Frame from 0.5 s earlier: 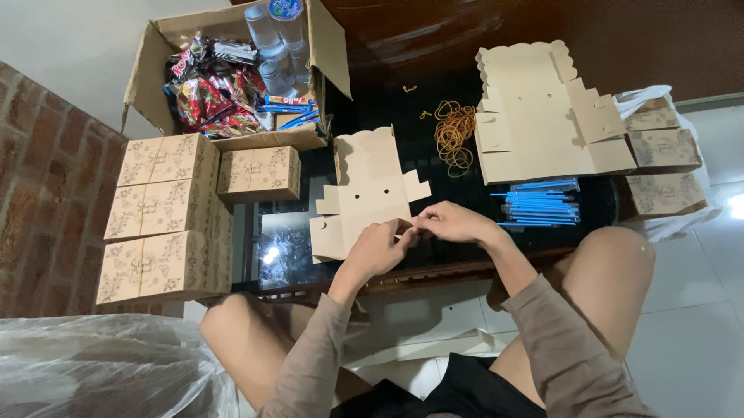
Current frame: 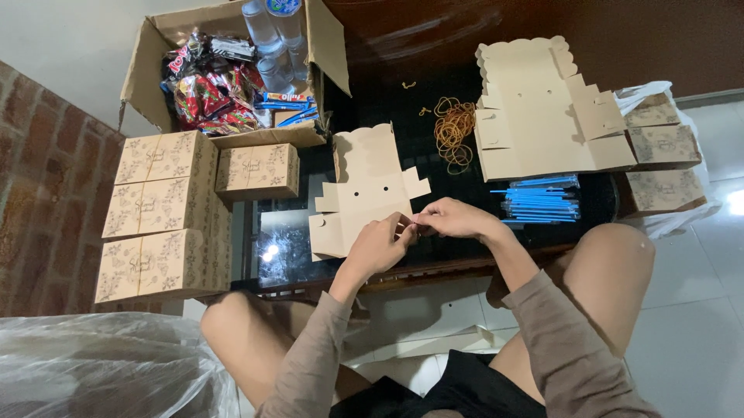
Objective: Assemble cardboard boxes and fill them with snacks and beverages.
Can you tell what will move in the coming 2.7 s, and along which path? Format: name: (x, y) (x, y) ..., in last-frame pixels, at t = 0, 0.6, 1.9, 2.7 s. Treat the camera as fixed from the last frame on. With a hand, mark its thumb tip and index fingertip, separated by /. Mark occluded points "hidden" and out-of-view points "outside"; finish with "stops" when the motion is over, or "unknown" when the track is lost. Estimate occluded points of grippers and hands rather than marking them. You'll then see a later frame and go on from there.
right hand: (412, 219)/(414, 228) (419, 215)/(428, 237) (427, 227)/(440, 238) (429, 225)/(438, 239)

